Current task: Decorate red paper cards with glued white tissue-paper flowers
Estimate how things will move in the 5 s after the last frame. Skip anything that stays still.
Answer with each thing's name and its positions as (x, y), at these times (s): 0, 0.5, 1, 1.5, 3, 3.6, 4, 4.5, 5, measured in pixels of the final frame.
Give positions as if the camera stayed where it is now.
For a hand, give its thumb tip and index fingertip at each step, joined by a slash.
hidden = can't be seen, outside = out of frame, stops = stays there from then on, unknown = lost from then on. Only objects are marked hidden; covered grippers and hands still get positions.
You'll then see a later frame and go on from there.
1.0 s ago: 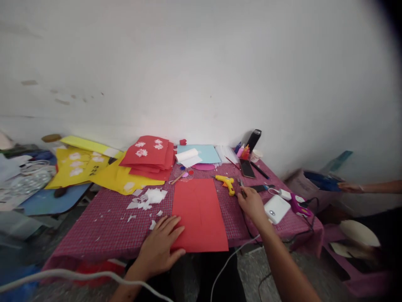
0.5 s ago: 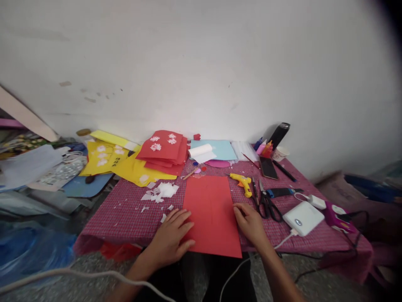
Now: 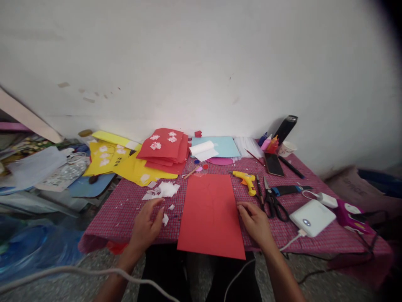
yellow hot glue gun: (247, 180) (247, 180) (247, 180) (247, 180) (247, 180) (244, 177) (259, 172) (229, 182) (226, 182)
small white tissue-paper square: hidden hidden hidden hidden (175, 173) (191, 164) (191, 165) (193, 169) (193, 169)
left hand: (161, 208)/(163, 199) (133, 192)/(134, 211) (170, 151)/(171, 165) (159, 149)/(160, 155) (172, 173)/(172, 175) (187, 165)/(188, 168) (189, 167)/(190, 170) (191, 169)/(192, 172) (191, 169)/(192, 173)
right hand: (240, 207)/(236, 205) (239, 207)/(235, 206) (239, 206)/(235, 206) (238, 206)/(236, 206) (240, 206)/(236, 205) (244, 181)/(248, 183) (250, 181)/(252, 181) (227, 190)/(232, 194) (224, 189)/(230, 195)

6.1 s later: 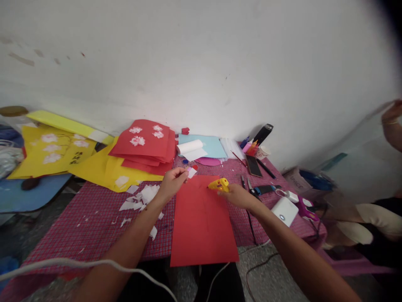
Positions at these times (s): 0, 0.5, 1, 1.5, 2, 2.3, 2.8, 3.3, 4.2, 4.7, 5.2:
yellow hot glue gun: (220, 185) (225, 184) (230, 184) (254, 200) (225, 189) (210, 187) (203, 183) (209, 185) (227, 194) (246, 212) (249, 212)
small white tissue-paper square: (192, 173) (191, 173) (193, 175) (183, 191) stops
long translucent glue stick: hidden hidden hidden hidden hidden hidden hidden hidden (271, 208) (265, 218) (330, 269)
left hand: (188, 173)/(189, 177) (188, 173)/(188, 177) (190, 175)/(189, 180) (183, 189)/(179, 194) (213, 203)/(219, 197) (211, 200)/(215, 196) (210, 195)/(214, 194) (212, 198)/(213, 202) (233, 210)/(229, 209) (251, 230)/(242, 231) (256, 231)/(248, 233)

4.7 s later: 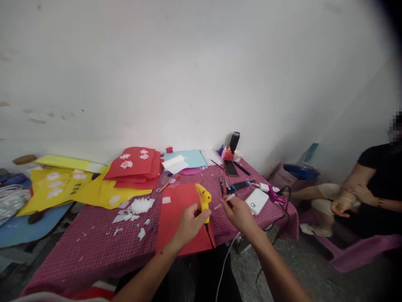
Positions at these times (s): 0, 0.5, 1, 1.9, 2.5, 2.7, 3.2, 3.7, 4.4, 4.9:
yellow hot glue gun: (204, 198) (209, 199) (207, 200) (212, 205) (218, 207) (223, 207) (226, 210) (225, 212) stops
long translucent glue stick: (224, 202) (259, 223) (254, 222) (254, 231) (262, 241) (271, 256) (268, 242) (266, 237) (282, 254) (279, 246)
left hand: (209, 210)/(206, 215) (216, 212)/(212, 217) (213, 215)/(208, 218) (216, 221)/(210, 221) (219, 221)/(213, 223) (219, 221)/(219, 223) (224, 222)/(215, 216) (225, 227)/(215, 216) stops
right hand: (223, 200)/(222, 203) (262, 226)/(258, 220) (258, 225)/(255, 221) (259, 236)/(256, 229) (260, 242)/(255, 235) (255, 240)/(252, 232) (259, 233)/(254, 229) (257, 230)/(252, 229) (256, 237)/(252, 228) (257, 233)/(253, 229)

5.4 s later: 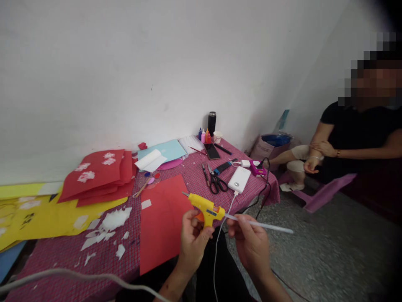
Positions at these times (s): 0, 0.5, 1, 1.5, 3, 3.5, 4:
yellow hot glue gun: (207, 209) (206, 209) (207, 212) (209, 215) (221, 215) (192, 189) (178, 181)
long translucent glue stick: (258, 224) (259, 231) (262, 231) (263, 228) (271, 240) (232, 176) (201, 163)
left hand: (209, 226)/(198, 213) (209, 225)/(199, 214) (211, 227)/(201, 216) (213, 231)/(203, 218) (216, 246)/(206, 218) (137, 194)/(138, 190) (136, 185)/(139, 183)
right hand: (239, 217)/(235, 218) (232, 223)/(229, 214) (235, 220)/(230, 218) (237, 218)/(232, 226) (218, 219)/(211, 218) (189, 197)/(194, 199) (179, 190)/(176, 189)

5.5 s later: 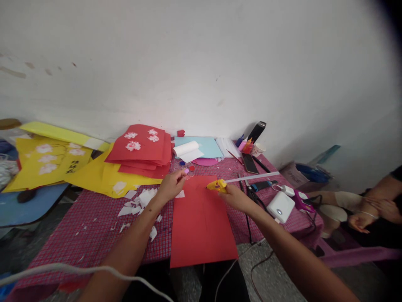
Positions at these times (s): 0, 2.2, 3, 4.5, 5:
yellow hot glue gun: (218, 186) (241, 208) (244, 178) (229, 173) (229, 175)
long translucent glue stick: (252, 177) (278, 213) (273, 187) (258, 178) (255, 179)
left hand: (185, 178)/(188, 177) (177, 182)/(177, 183) (178, 182)/(178, 184) (179, 185)/(181, 184) (174, 178)/(176, 180)
right hand: (220, 196)/(215, 193) (240, 219)/(240, 210) (241, 184)/(242, 181) (227, 176)/(231, 176) (231, 185)/(229, 186)

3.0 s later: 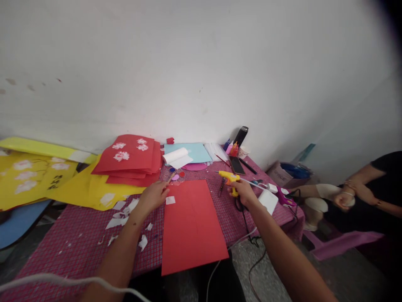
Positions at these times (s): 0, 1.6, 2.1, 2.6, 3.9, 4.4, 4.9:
yellow hot glue gun: (231, 180) (217, 176) stops
small white tissue-paper square: (170, 200) (170, 200) (170, 200) (170, 200) (170, 200) (177, 190) (182, 181)
long translucent glue stick: (258, 185) (244, 179) stops
thin wooden stick: (171, 178) (169, 176) (168, 180) hidden (220, 202) (206, 181) (199, 182)
right hand: (229, 185)/(229, 182) (215, 179)/(219, 179) (219, 187)/(218, 188) (220, 207)/(217, 209) (218, 198)/(209, 193) (198, 176)/(194, 177) (195, 181)/(192, 182)

